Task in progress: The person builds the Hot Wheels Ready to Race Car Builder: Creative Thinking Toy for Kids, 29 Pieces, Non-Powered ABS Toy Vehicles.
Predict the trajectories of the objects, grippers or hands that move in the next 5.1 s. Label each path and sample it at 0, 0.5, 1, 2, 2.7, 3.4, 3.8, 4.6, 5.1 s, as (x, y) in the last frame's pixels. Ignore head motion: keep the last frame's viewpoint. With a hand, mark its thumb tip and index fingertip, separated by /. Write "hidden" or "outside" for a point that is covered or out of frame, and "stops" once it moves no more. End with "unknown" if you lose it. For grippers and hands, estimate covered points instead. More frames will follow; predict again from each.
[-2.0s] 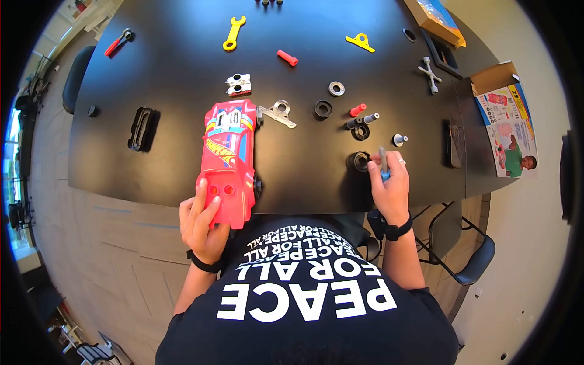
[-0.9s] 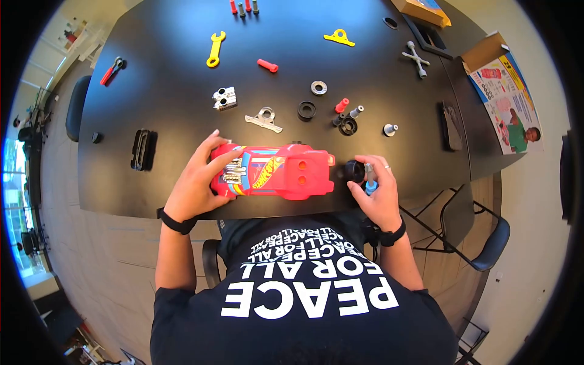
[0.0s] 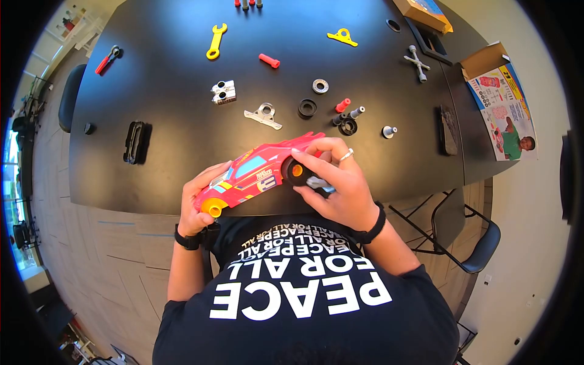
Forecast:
red toy car body: (257, 173) (236, 167) (229, 165) (267, 162) (264, 160) (264, 161) (263, 160) (269, 169) (265, 170)
blue-handled toy screwdriver: (320, 185) (337, 137) (326, 145) (252, 215) (381, 139) (361, 147) (361, 139) (375, 152) (352, 153)
black toy tire: (297, 171) (269, 163) (263, 158) (307, 157) (301, 147) (300, 149) (301, 151) (308, 163) (308, 163)
black toy tire: (308, 108) (308, 108) (311, 138) (229, 211) (224, 198) (224, 200) (221, 198) (225, 204) (227, 204)
black spoked wheel rim: (348, 127) (348, 127) (348, 127) (348, 127) (348, 127) (349, 136) (348, 144) (341, 164) (316, 163)
left hand: (206, 217)/(228, 161) (178, 201)/(200, 164) (167, 204)/(194, 166) (209, 221)/(235, 161) (220, 220)/(231, 160) (237, 226)/(229, 161) (256, 200)/(231, 162) (254, 195)/(235, 164) (254, 195)/(235, 163)
right hand: (302, 186)/(295, 151) (322, 130)/(319, 108) (309, 143)/(312, 122) (242, 223)/(220, 203) (361, 134)/(366, 123) (341, 153)/(357, 146) (341, 148)/(355, 137) (350, 158)/(341, 142) (329, 155)/(319, 145)

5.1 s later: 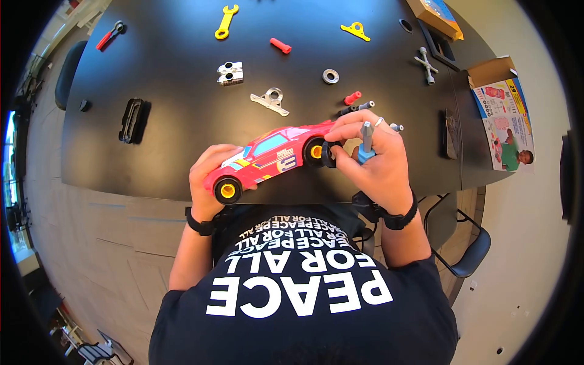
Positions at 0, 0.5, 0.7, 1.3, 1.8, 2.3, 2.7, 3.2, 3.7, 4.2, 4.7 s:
blue-handled toy screwdriver: (366, 146) (333, 161) (332, 162) (397, 134) (351, 138) (394, 164) (366, 160) (367, 164) (347, 165) (342, 168) (340, 169)
black toy tire: (315, 152) (315, 153) (316, 153) (316, 153) (316, 153) (317, 153) (317, 155) (307, 142) (309, 147) hidden hidden
black toy tire: (227, 190) (227, 191) (227, 191) (227, 192) (226, 191) (227, 192) (231, 200) (239, 206) hidden hidden hidden
black spoked wheel rim: (328, 153) (314, 155) (314, 156) (317, 154) (317, 154) (318, 154) (318, 156) (310, 143) hidden hidden hidden
black toy screw: (346, 110) (346, 110) (346, 110) (346, 110) (348, 111) (355, 143) (324, 159) (314, 145) (316, 150) stops
right hand: (341, 146)/(332, 134) (326, 156)/(319, 141) (324, 157)/(317, 144) (366, 129)/(367, 116) (342, 138)/(341, 110) (370, 149)/(357, 135) (340, 162)/(331, 144) (361, 171)/(359, 138) (350, 169)/(354, 153) (338, 168)/(346, 157) (340, 164)/(339, 165)

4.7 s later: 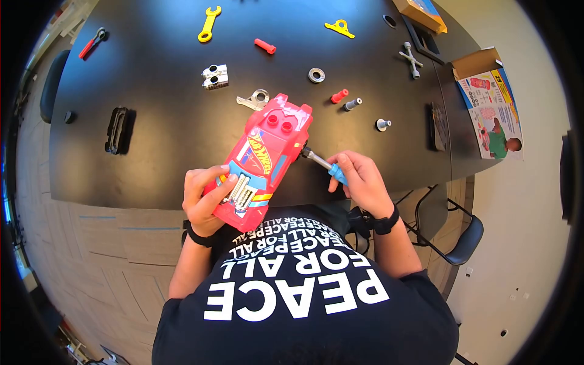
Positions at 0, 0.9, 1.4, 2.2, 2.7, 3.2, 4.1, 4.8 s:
red toy car body: (261, 160) (261, 160) (261, 160) (262, 160) (253, 160) (248, 158) (258, 172) (258, 170)
blue-handled toy screwdriver: (331, 168) (330, 168) (331, 168) (332, 170) (354, 131) (368, 144) (351, 110) (310, 73)
black toy tire: hidden hidden hidden hidden (298, 144) (294, 137) (308, 163) (307, 161)
black toy tire: hidden hidden hidden hidden (237, 215) (229, 205) (224, 211) (228, 205)
black spoked wheel rim: hidden hidden hidden hidden (300, 144) (296, 137) (310, 164) (309, 162)
black toy screw: (306, 151) (305, 152) (306, 153) (306, 153) (303, 145) (298, 137) (313, 165) (312, 163)
gray toy screw: (352, 104) (352, 104) (352, 104) (352, 104) (352, 104) (344, 128) (340, 108) (295, 138)
right hand: (331, 163)/(330, 163) (330, 169)/(328, 154) (330, 167)/(326, 153) (327, 176)/(328, 162) (348, 131)/(350, 105) (341, 146)/(340, 131) (330, 111)/(332, 104) (320, 81)/(321, 68)

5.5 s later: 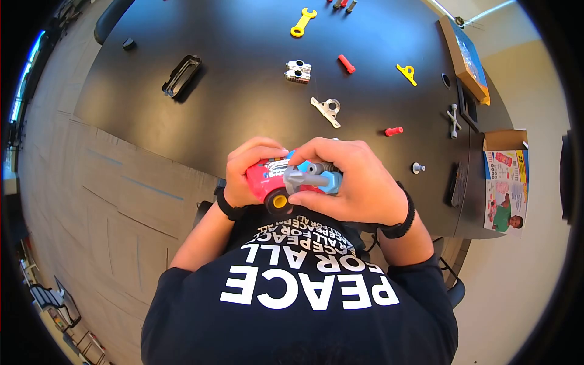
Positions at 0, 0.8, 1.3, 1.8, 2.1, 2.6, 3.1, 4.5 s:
red toy car body: (297, 177) (302, 163) (302, 163) (304, 160) (298, 155) (299, 160) (306, 159) (323, 162)
blue-handled toy screwdriver: (318, 181) (297, 175) (294, 176) (335, 165) (328, 171) (281, 181) (339, 149) (399, 204)
black toy tire: (279, 202) (269, 174) (269, 171) (275, 172) (274, 169) (275, 169) (276, 168) (332, 196)
gray toy screw: (315, 169) (292, 163) (291, 162) hidden hidden hidden (280, 168) (353, 202)
silver wheel rim: hidden (275, 169) (272, 169) (276, 171) (275, 170) (276, 169) (277, 168) (337, 197)
left hand: (294, 192)/(284, 150) (287, 173)/(277, 148) (288, 173)/(278, 145) (292, 187)/(281, 142) (294, 186)/(281, 141) (289, 179)/(278, 144) (290, 186)/(278, 142) (309, 179)/(307, 150)
right hand: (299, 198)/(298, 166) (285, 186)/(277, 156) (275, 191)/(271, 154) (320, 160)/(318, 144) (317, 174)/(311, 153) (289, 182)/(267, 165) (323, 161)/(315, 131) (415, 204)/(413, 168)

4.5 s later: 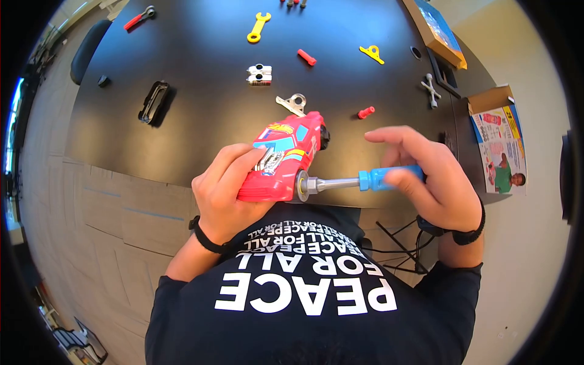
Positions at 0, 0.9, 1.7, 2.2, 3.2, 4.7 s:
red toy car body: (285, 155) (288, 154) (289, 154) (288, 154) (291, 165) (285, 146)
blue-handled toy screwdriver: (365, 181) (365, 193) (360, 195) (359, 198) (372, 157) (376, 174)
black toy tire: (300, 186) (312, 190) (312, 191) (311, 191) hidden hidden
left hand: (276, 174)/(264, 146) (279, 174)/(276, 147) (280, 175)/(275, 147) (278, 175)/(275, 148) (259, 180)/(273, 162) (260, 84)/(271, 61)
right hand: (384, 178)/(372, 140) (369, 200)/(370, 154) (365, 200)/(357, 159) (359, 212)/(356, 168) (355, 152)/(357, 137) (361, 168)/(361, 166)

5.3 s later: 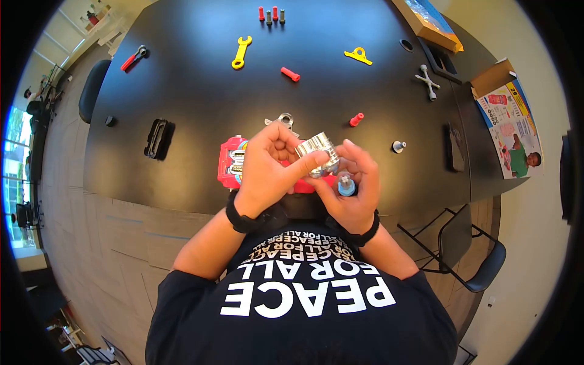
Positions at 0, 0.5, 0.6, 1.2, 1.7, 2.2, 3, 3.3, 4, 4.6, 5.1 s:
blue-handled toy screwdriver: (346, 184) (330, 165) (327, 165) (390, 161) (361, 130) (324, 143) (331, 135) (330, 130) (326, 136) (314, 143) (334, 121)
chrome toy engine block: (318, 155) (306, 165) stops
left hand: (318, 154)/(302, 145) (302, 188)/(299, 150) (302, 184)/(300, 150) (302, 173)/(301, 150) (298, 171)/(298, 148) (302, 169)/(301, 145) (316, 147)/(318, 132) (314, 147)/(318, 132) (312, 146)/(323, 122) (308, 151)/(317, 135) (309, 155)/(312, 128)
right hand: (316, 171)/(335, 145) (316, 175)/(315, 147) (313, 175)/(312, 148) (379, 158)/(384, 144) (347, 133)/(347, 117) (314, 144)/(314, 134) (324, 146)/(330, 133) (325, 137)/(329, 123) (324, 138)/(329, 122) (307, 147)/(320, 135) (340, 122)/(337, 112)

